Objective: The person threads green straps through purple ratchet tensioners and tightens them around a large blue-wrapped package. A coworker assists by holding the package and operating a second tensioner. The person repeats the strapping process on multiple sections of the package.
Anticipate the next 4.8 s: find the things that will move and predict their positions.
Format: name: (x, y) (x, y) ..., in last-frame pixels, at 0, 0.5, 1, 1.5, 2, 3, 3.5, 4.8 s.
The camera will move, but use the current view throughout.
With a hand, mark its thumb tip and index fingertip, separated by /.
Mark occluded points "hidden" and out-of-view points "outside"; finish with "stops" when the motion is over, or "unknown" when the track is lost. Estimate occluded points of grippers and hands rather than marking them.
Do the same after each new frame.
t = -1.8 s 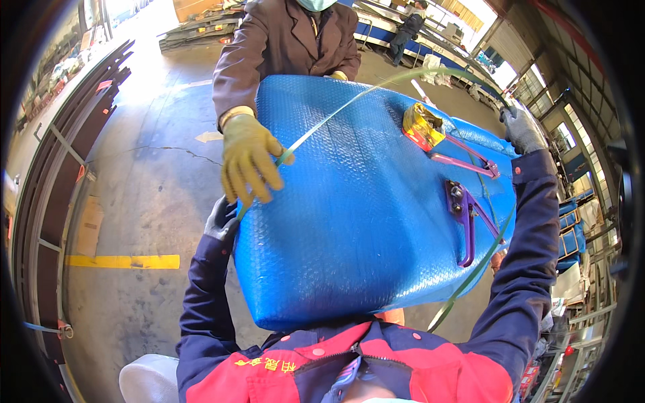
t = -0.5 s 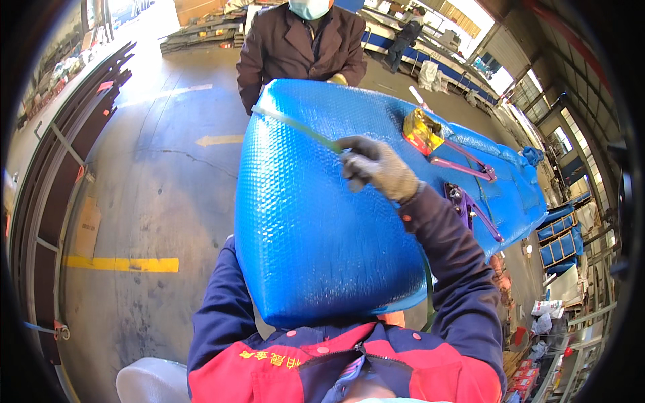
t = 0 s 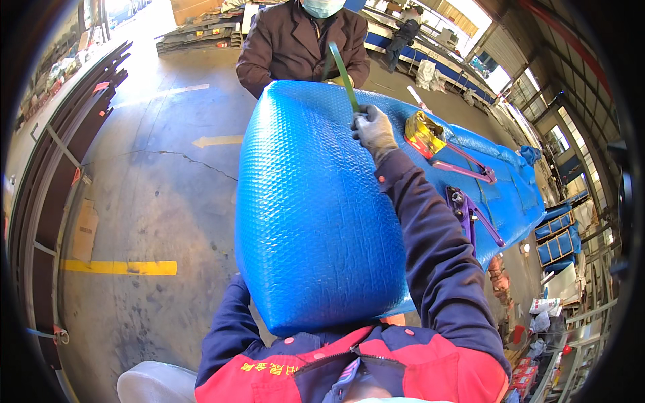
green plastic strap: (349, 89) (399, 196) (394, 212) (389, 239) (409, 278) (409, 275) (396, 275) (428, 270)
left hand: (254, 277)/(257, 277) (271, 291)/(274, 291) (285, 302)/(288, 303) (312, 314)/(311, 312) (379, 351)/(374, 349) (389, 309)/(392, 284) (386, 319)/(388, 307) (390, 276)/(396, 271)
right hand: (352, 115)/(352, 113) (432, 279)/(417, 265) (393, 331)/(383, 321) (387, 321)/(375, 310) (405, 315)/(393, 319) (397, 309)/(392, 308) (396, 310)/(389, 307) (480, 217)/(463, 231)

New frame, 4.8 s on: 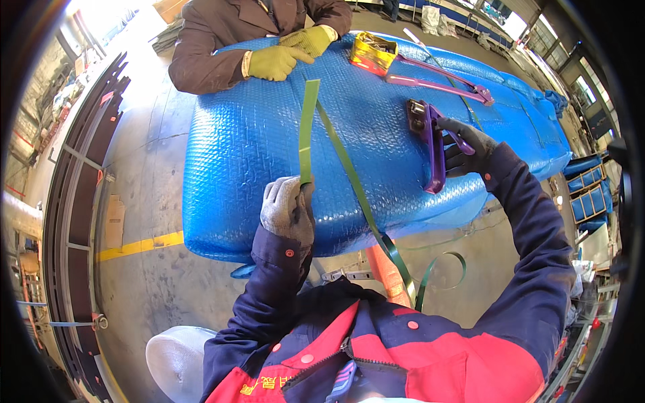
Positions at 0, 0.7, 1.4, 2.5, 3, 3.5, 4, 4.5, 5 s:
green plastic strap: (353, 179) (351, 181) (312, 108) (338, 145) (353, 160) (350, 157) (353, 154) (382, 156) (384, 161)
purple ratchet tensioner: (431, 136) (417, 145) (348, 191) (329, 193) (320, 192) (315, 191) (317, 197) (315, 207) (315, 207)
left hand: (299, 185)/(306, 179) (295, 163)/(297, 154) (288, 157)/(293, 148) (301, 143)/(289, 139) (295, 109)/(296, 113) (301, 115)/(300, 121) (305, 121)/(302, 125) (309, 123)/(303, 126) (308, 124)/(295, 116)
right hand: (441, 120)/(434, 146) (434, 181)/(415, 163) (366, 232)/(359, 208) (340, 229)/(346, 212) (323, 239)/(333, 218) (320, 236)/(327, 213) (348, 225)/(355, 211) (393, 223)/(389, 218) (401, 259)/(404, 201)

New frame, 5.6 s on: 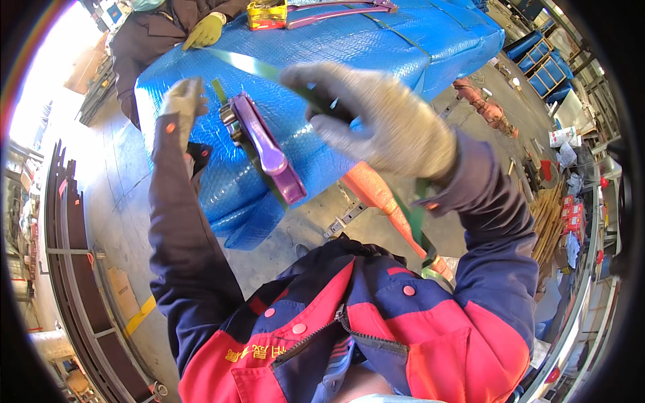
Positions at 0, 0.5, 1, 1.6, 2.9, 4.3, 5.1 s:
green plastic strap: (277, 76) (242, 192) (127, 166) (287, 193) (226, 145) (202, 117) (203, 113)
purple ratchet tensioner: (258, 141) (258, 141) (258, 141) (258, 141) (258, 141) (259, 126) (260, 130)
left hand: (201, 76)/(204, 80) (150, 88)/(159, 85) (122, 180)/(126, 171) (231, 154)/(239, 153) (219, 111)/(223, 112) (221, 139)/(204, 129) (232, 128)/(233, 126)
right hand: (318, 122)/(295, 84) (390, 243)/(361, 212) (556, 280)/(561, 278) (571, 236)/(574, 222) (325, 282)/(319, 265) (230, 109)/(233, 106) (231, 107)/(234, 105)

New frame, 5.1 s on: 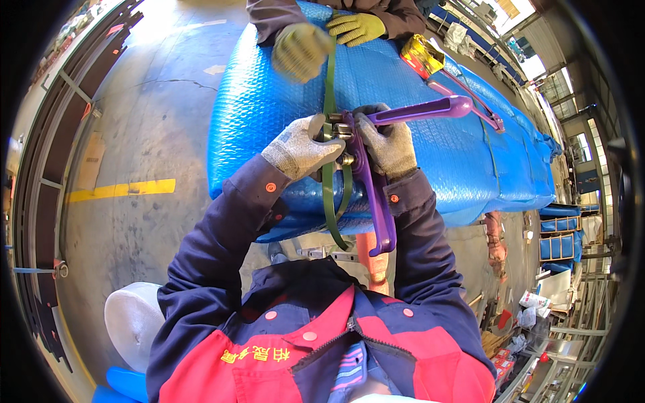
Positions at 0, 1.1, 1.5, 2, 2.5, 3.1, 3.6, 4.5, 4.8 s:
green plastic strap: (330, 101) (329, 102) (332, 108) (330, 110) (331, 151) (339, 142) (345, 139) (339, 143) (346, 139)
purple ratchet tensioner: (361, 161) (364, 158) (357, 158) (354, 159) (344, 159) (343, 146) (355, 156) (356, 155) (362, 148)
left hand: (347, 143)/(342, 136) (346, 139)/(343, 132) (347, 135)/(340, 136) (338, 137)/(335, 125) (348, 141)/(341, 140) (358, 177)/(344, 149) (357, 189)/(333, 147) (362, 188)/(335, 149) (365, 187)/(344, 150)
right hand: (357, 120)/(357, 117) (357, 99)/(363, 110) (355, 94)/(360, 108) (353, 108)/(354, 116) (339, 101)/(342, 105) (336, 98)/(340, 92) (362, 142)/(379, 126) (352, 114)/(358, 105) (371, 85)/(371, 86)

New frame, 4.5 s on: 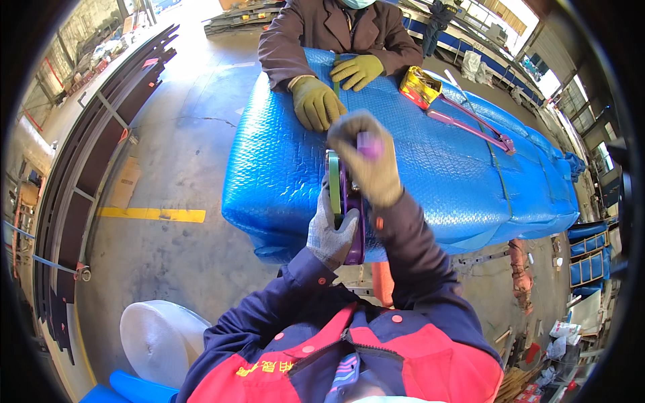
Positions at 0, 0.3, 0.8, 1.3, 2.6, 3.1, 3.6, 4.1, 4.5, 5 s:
green plastic strap: (334, 173) (339, 169) (338, 163) (338, 165) (340, 161) stops
purple ratchet tensioner: (349, 183) (353, 176) (351, 172) (352, 172) (354, 173) (352, 176) (352, 170) (352, 164) stops
left hand: (356, 214)/(331, 178) (357, 212)/(337, 179) (356, 216)/(342, 183) (358, 214)/(334, 175) (358, 208)/(339, 174) (358, 207)/(338, 173) (361, 212)/(341, 176) (360, 221)/(356, 198) (358, 220)/(344, 182) (359, 217)/(346, 180)
right hand: (332, 145)/(338, 136) (348, 118)/(351, 119) (345, 125)/(348, 119) (348, 123)/(347, 114) (355, 131)/(351, 118) (351, 170)/(353, 154) (338, 200)/(342, 185) (333, 202)/(336, 184) (331, 209)/(334, 185) (328, 224)/(337, 193)

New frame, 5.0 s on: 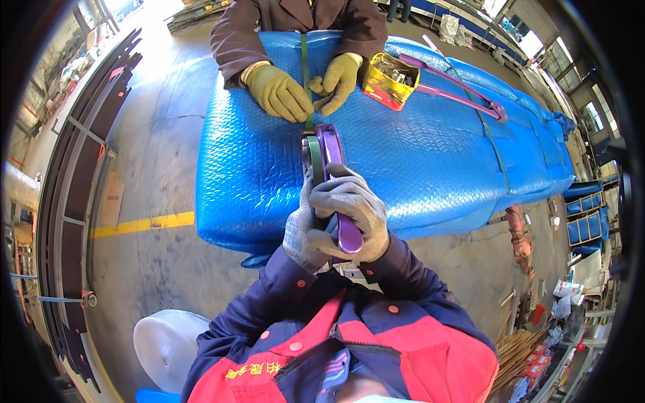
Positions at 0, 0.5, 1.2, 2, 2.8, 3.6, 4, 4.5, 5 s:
left hand: (345, 215)/(327, 176) (349, 217)/(329, 181) (345, 213)/(325, 175) (346, 210)/(330, 172) (308, 192)/(328, 174) (347, 213)/(323, 171) stops
right hand: (311, 235)/(315, 204) (311, 214)/(308, 188) (316, 228)/(319, 212) (315, 224)/(321, 209) (310, 227)/(315, 210) stops

